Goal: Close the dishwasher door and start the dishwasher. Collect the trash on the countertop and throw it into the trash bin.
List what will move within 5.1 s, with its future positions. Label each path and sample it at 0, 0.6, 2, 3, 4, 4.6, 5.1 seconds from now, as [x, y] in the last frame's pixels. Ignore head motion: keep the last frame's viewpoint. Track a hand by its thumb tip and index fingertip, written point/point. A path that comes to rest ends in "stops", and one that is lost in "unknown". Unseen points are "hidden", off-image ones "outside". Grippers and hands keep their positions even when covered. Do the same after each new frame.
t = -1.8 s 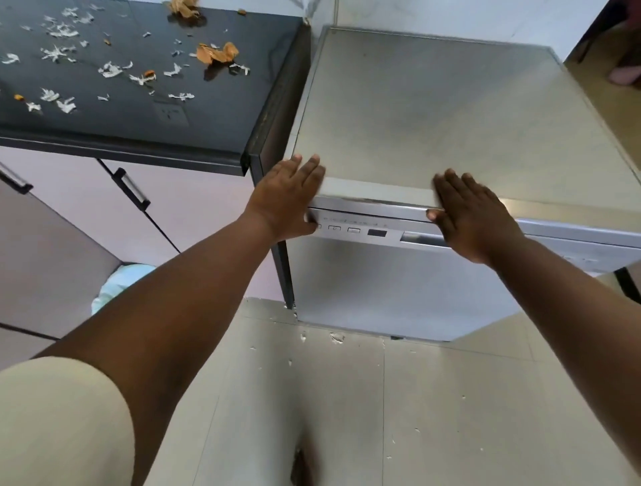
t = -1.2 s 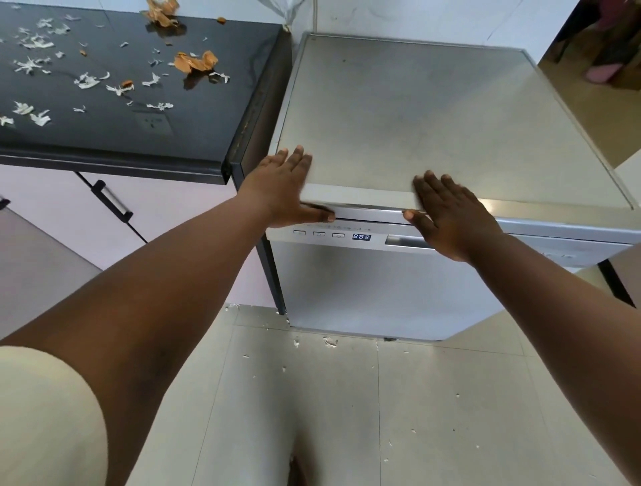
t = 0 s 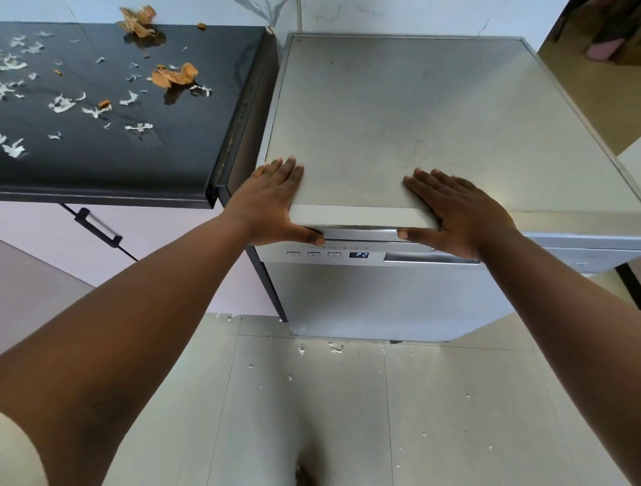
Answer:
crumpled orange-brown paper: [174, 75] [174, 75] [174, 75] hidden [194, 75] [198, 78] [145, 52]
crumpled brown paper: [137, 21] [137, 21] [137, 21] [137, 21] [139, 15] [129, 33] [13, 51]
left hand: [322, 238]/[301, 161] [313, 200]/[300, 160] [43, 121]/[22, 96] [47, 79]/[42, 60] [141, 26]/outside [109, 21]/[124, 22] outside/[5, 42]
right hand: [402, 231]/[406, 176] [396, 207]/[408, 172] [109, 138]/[147, 137] [154, 60]/[179, 44] [193, 59]/[187, 56] [194, 60]/[196, 64] [146, 50]/[146, 58]

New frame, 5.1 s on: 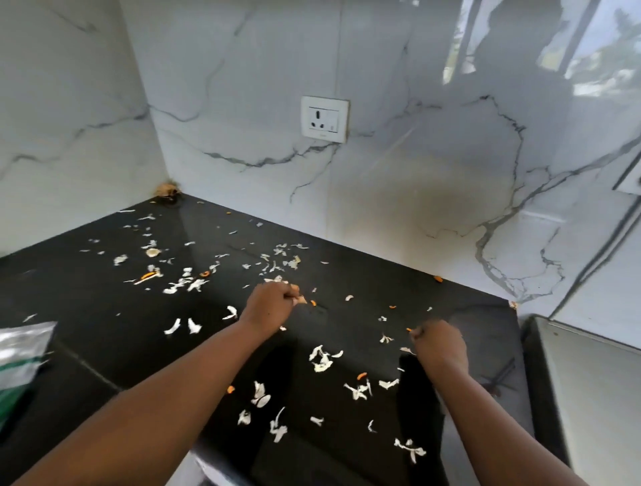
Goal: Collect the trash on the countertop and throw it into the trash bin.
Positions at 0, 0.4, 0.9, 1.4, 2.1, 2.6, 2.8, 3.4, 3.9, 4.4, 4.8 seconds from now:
crumpled orange-brown paper: [412, 332] [207, 399] outside outside hidden hidden hidden hidden hidden hidden hidden
crumpled brown paper: [296, 297] [202, 374] outside outside hidden hidden hidden hidden hidden hidden hidden
green and clear plastic packet: [18, 366] [18, 366] [18, 366] [18, 366] [18, 366] [18, 366] [18, 366] [18, 366] [18, 366] outside outside
left hand: [293, 303]/[298, 295] [200, 390]/[208, 379] outside outside outside outside outside outside outside outside outside
right hand: [419, 337]/[413, 340] [219, 403]/[201, 407] outside outside outside outside/[23, 459] outside outside outside outside outside

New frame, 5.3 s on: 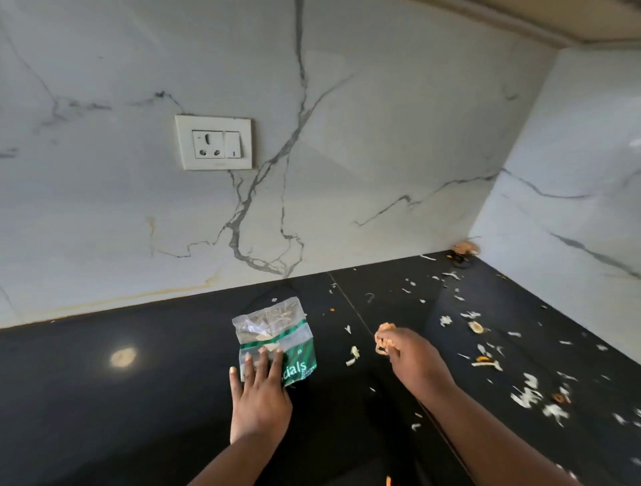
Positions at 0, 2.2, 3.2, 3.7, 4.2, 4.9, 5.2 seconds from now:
green and clear plastic packet: [275, 343] outside outside stops
small crumpled brown paper ball: [385, 339] outside hidden hidden hidden hidden hidden
left hand: [276, 379]/[273, 337] outside outside outside outside outside/[525, 387] [560, 428]/[480, 352]
right hand: [390, 347]/[376, 334] outside outside outside outside [610, 476]/[621, 406] [580, 416]/[585, 363]

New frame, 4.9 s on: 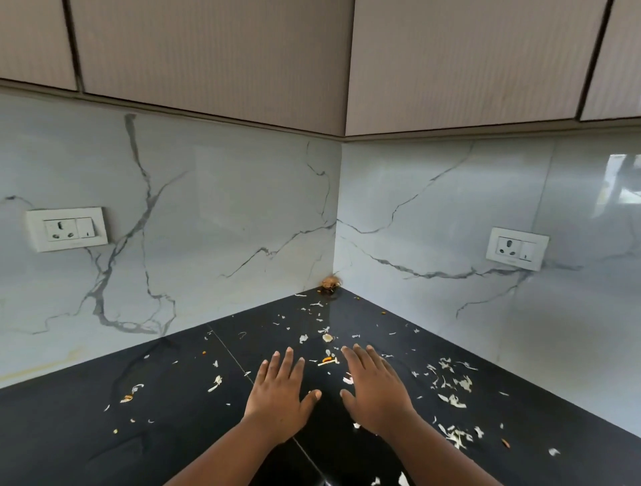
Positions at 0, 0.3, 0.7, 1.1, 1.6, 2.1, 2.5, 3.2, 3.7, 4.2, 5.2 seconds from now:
crumpled brown paper wad: [330, 283] [330, 283] [330, 283] [330, 283] [325, 292] [330, 343] [307, 389] outside outside outside hidden
left hand: [318, 390]/[302, 349] [317, 366]/[294, 343] [302, 342]/[282, 331] [293, 309]/[268, 297] [290, 316]/[267, 304] [303, 334]/[281, 315] [293, 397]/[264, 363] outside outside outside outside
right hand: [341, 384]/[345, 340] [351, 364]/[353, 330] [333, 345]/[340, 323] [323, 290]/[327, 279] [329, 292]/[326, 289] [336, 340]/[331, 335] [317, 386]/[310, 382] outside outside outside outside

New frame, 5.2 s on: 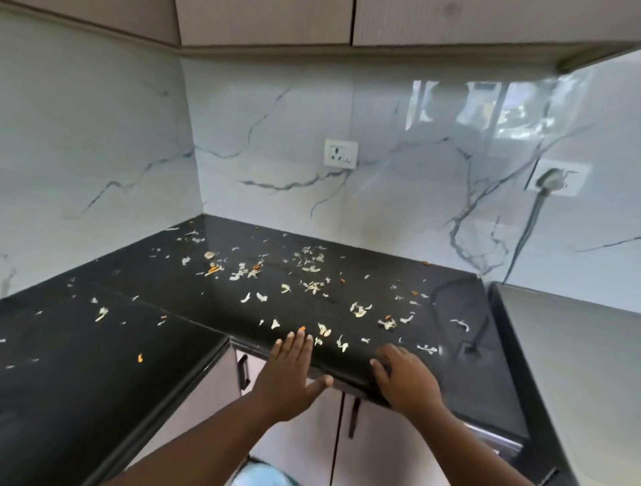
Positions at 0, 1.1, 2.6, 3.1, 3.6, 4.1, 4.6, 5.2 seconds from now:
bunch of white and orange peel scraps: [367, 317] [375, 317] [368, 303] [368, 303] [368, 303] [353, 289] stops
left hand: [330, 379]/[308, 330] [381, 313]/[345, 290] [336, 283]/[308, 277] [337, 283]/[309, 276] [338, 282]/[309, 276] [338, 282]/[309, 275] [338, 305]/[302, 292] [281, 304]/[234, 307]
right hand: [371, 357]/[377, 352] [381, 331]/[398, 286] [413, 263]/[421, 261] [400, 263]/[407, 273] [412, 307]/[415, 272] [341, 293]/[350, 264] [372, 271]/[376, 265] [372, 319]/[393, 289]

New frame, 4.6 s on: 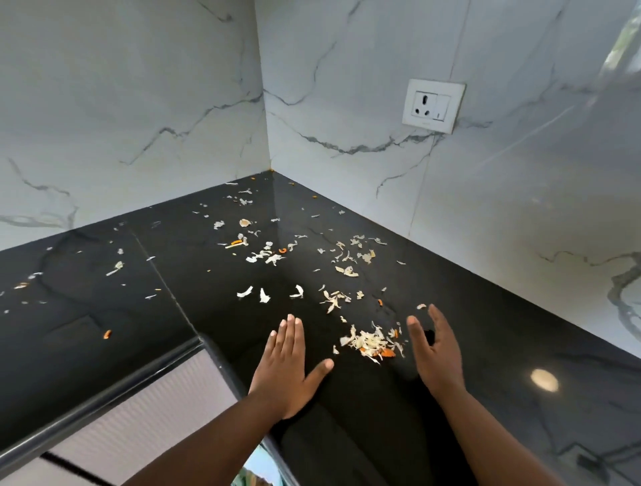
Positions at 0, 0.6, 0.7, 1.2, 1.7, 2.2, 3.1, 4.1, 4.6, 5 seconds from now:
bunch of white and orange peel scraps: [372, 344] [372, 344] [372, 344] [347, 327] [343, 318] [343, 318] [343, 318] [333, 323] [269, 289] [267, 288]
left hand: [328, 360]/[295, 315] [262, 323]/[212, 308] [268, 322]/[217, 304] [273, 313]/[225, 292] [273, 312]/[226, 291] [271, 307]/[225, 287] [271, 308]/[228, 285] [272, 309]/[226, 291] [264, 305]/[216, 285] [172, 308]/[173, 278]
right hand: [408, 318]/[428, 303] [366, 410]/[436, 357] [358, 399]/[436, 356] [319, 336]/[371, 288] [391, 292]/[424, 272] [342, 270]/[364, 245] [343, 231]/[352, 227] [320, 354]/[362, 291] [241, 296]/[294, 261] [247, 304]/[298, 274]

